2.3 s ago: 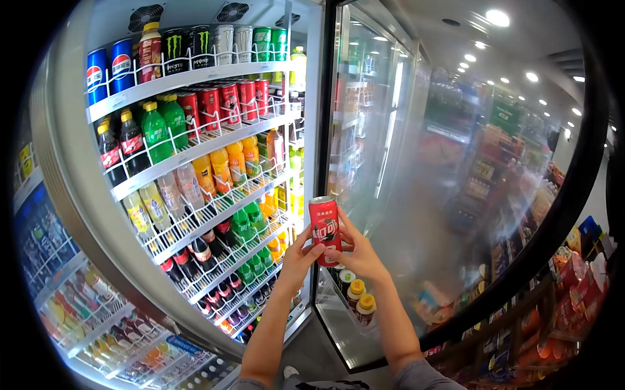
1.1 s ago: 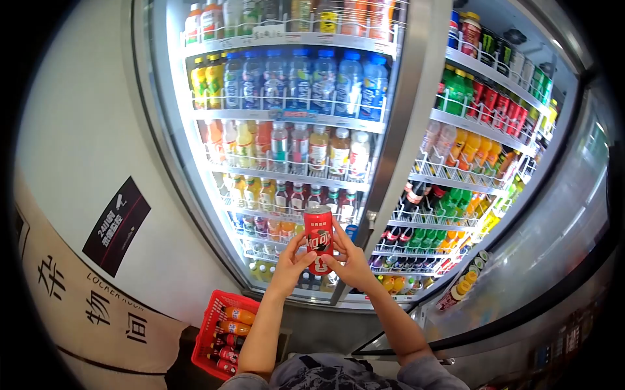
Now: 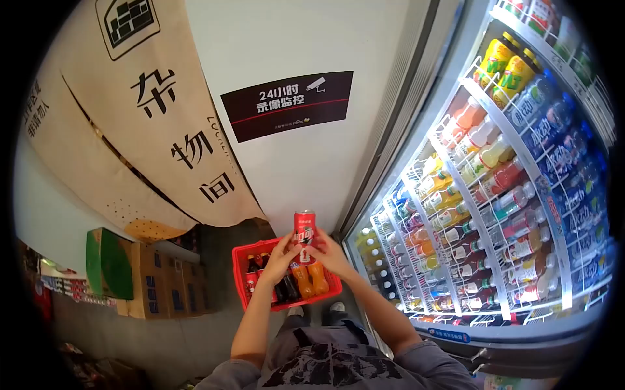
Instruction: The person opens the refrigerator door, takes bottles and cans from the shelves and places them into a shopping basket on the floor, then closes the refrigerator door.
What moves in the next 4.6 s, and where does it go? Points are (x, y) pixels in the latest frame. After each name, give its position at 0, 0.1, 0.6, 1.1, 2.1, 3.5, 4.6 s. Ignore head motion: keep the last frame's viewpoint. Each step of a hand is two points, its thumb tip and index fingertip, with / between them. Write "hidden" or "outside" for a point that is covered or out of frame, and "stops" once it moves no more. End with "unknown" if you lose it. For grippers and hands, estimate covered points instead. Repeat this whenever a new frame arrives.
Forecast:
red Coca-Cola can: (306, 236) (298, 246) (285, 280) (282, 283) (281, 276) stops
glass refrigerator door: (528, 361) (528, 361) (528, 361) (528, 361) (528, 361) hidden outside
left hand: (299, 246)/(296, 233) (293, 253)/(290, 241) (281, 282)/(277, 276) (279, 292)/(277, 285) (368, 259)/(376, 253) (429, 348)/(435, 349) (367, 372)/(375, 374)
right hand: (307, 251)/(315, 228) (301, 255)/(308, 235) (284, 283)/(289, 270) (282, 289)/(288, 275) (394, 291)/(398, 278) (480, 369)/(461, 371) (465, 380)/(450, 381)

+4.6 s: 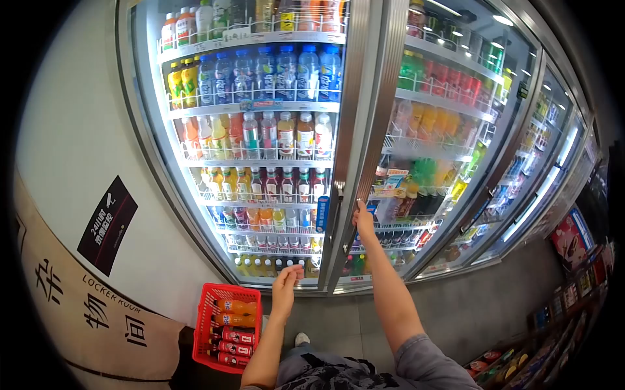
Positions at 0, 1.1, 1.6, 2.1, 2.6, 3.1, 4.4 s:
glass refrigerator door: (435, 161) (492, 228) (524, 248) (543, 220) stops
left hand: (293, 272)/(300, 268) (412, 304)/(417, 299) (458, 278)/(463, 275) (454, 252)/(459, 250) (431, 213)/(435, 210) (406, 188)/(407, 185) (375, 173)/(376, 169)
right hand: (359, 203)/(356, 216) (464, 319)/(457, 325) (503, 332)/(492, 336) (513, 305)/(523, 308) (466, 219)/(468, 212) (434, 186)/(431, 183) (381, 171)/(393, 162)

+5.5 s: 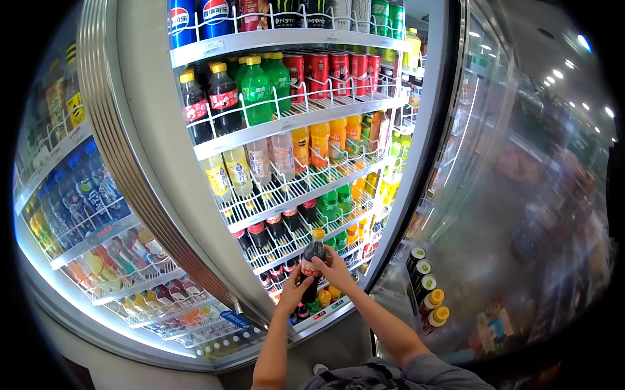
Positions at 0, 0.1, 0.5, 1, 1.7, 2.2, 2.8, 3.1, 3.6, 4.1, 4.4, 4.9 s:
cola bottle with yellow cap and beige label: (312, 265) (314, 268) (333, 285) (340, 310) (276, 374) outside outside outside outside outside outside outside
left hand: (313, 280)/(304, 264) (313, 281)/(306, 268) (332, 296)/(326, 282) (346, 326)/(332, 310) outside/(269, 381) outside outside outside outside outside outside outside
right hand: (315, 259)/(322, 246) (319, 268)/(325, 255) (334, 293)/(337, 279) (349, 322)/(343, 306) outside/(277, 368) outside outside outside outside outside outside outside

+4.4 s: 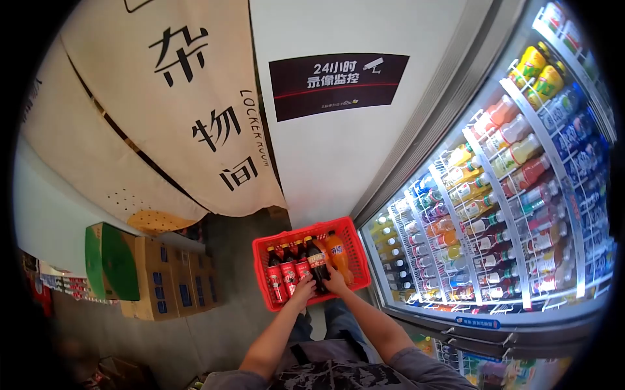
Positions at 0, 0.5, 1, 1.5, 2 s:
left hand: (315, 281)/(313, 275) (317, 274)/(322, 268) (418, 316)/(426, 308) (463, 367)/(468, 361) (481, 355)/(485, 350)
right hand: (321, 279)/(326, 264) (326, 277)/(326, 266) (426, 320)/(432, 309) (488, 378)/(495, 372) (506, 354)/(493, 349)

